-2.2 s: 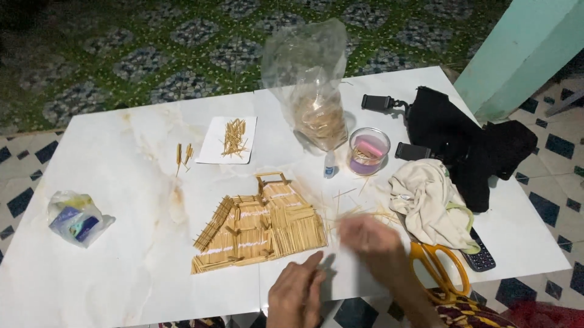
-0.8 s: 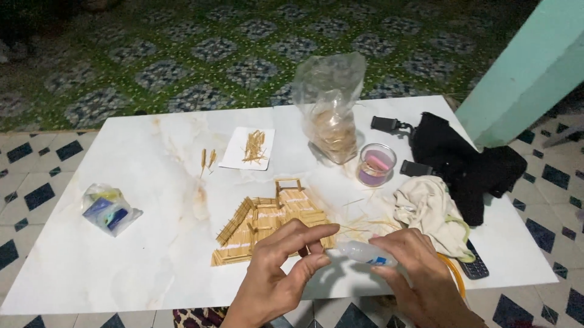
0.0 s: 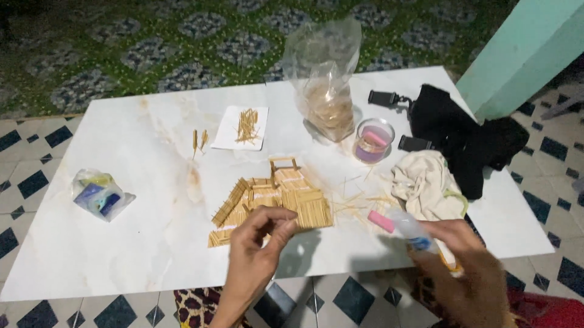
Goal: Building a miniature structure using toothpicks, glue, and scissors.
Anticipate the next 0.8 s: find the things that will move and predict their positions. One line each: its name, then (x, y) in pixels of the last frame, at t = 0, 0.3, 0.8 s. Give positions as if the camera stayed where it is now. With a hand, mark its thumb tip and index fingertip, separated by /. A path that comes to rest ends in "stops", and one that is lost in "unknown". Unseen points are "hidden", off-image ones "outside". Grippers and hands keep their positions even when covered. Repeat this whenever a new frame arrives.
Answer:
small glue bottle with blue label: (413, 233) (457, 265) (469, 310)
left hand: (296, 231)/(297, 225) (353, 270)/(352, 268) (364, 204)/(364, 205)
right hand: (416, 256)/(419, 234) (451, 295)/(457, 277) (488, 310)/(483, 293)

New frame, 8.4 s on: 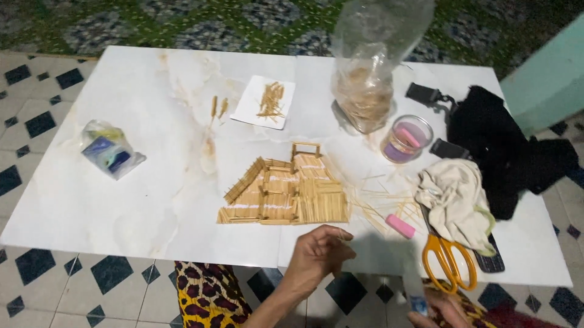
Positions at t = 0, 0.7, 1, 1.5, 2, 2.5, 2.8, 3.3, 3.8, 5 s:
small glue bottle with blue label: (414, 292) (389, 283) (404, 256) (368, 145) (351, 143) (348, 145) (355, 143) stops
small toothpick piece: hidden (330, 234) (328, 244) (268, 267) (229, 226) (223, 226) (240, 233) (319, 288) (316, 308) hidden
cream cloth rag: (456, 202) (456, 202) (456, 202) (456, 202) (456, 202) (456, 202) (456, 202) (456, 202) (468, 176) (456, 192)
orange-handled scissors: (445, 255) (445, 255) (445, 255) (445, 255) (445, 255) (445, 255) (445, 255) (445, 255) (445, 255) (453, 238)
left hand: (351, 251)/(351, 239) (341, 247)/(335, 221) (340, 254)/(333, 225) (265, 266)/(261, 265) (232, 229)/(229, 228) (230, 228)/(226, 225) (244, 236)/(239, 231) (320, 288)/(317, 283) (318, 309)/(312, 306) (367, 269)/(368, 269)
right hand: (411, 319)/(420, 300) (389, 309)/(392, 291) (398, 277)/(396, 261) (354, 155)/(358, 153) (337, 152)/(342, 153) (335, 157)/(342, 151) (368, 200)/(363, 209) (461, 256)/(465, 250) (480, 201)/(488, 181) (457, 264)/(472, 248)

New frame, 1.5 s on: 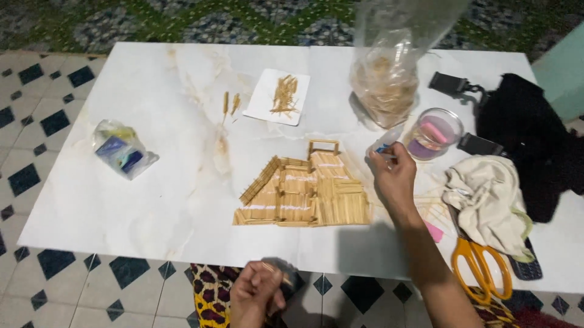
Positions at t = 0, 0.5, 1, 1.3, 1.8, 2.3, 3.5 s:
small glue bottle with blue label: (386, 143) (366, 141) (364, 143) (372, 141) stops
small toothpick piece: (282, 276) (241, 236) (235, 236) (252, 243) (336, 297) (333, 315) hidden
cream cloth rag: (489, 202) (489, 202) (489, 202) (489, 202) (489, 202) (496, 175) (492, 201)
orange-handled scissors: (478, 262) (478, 262) (478, 262) (478, 262) (478, 262) (478, 262) (478, 240)
left hand: (279, 275)/(275, 273) (245, 239)/(241, 237) (242, 239)/(238, 235) (257, 246)/(252, 241) (338, 297)/(334, 292) (335, 316)/(329, 312) (389, 282)/(390, 282)
right hand: (372, 156)/(376, 154) (352, 152)/(358, 152) (351, 158)/(358, 151) (388, 205)/(382, 214) (492, 265)/(497, 260) (513, 204)/(523, 182) (483, 267)/(499, 251)

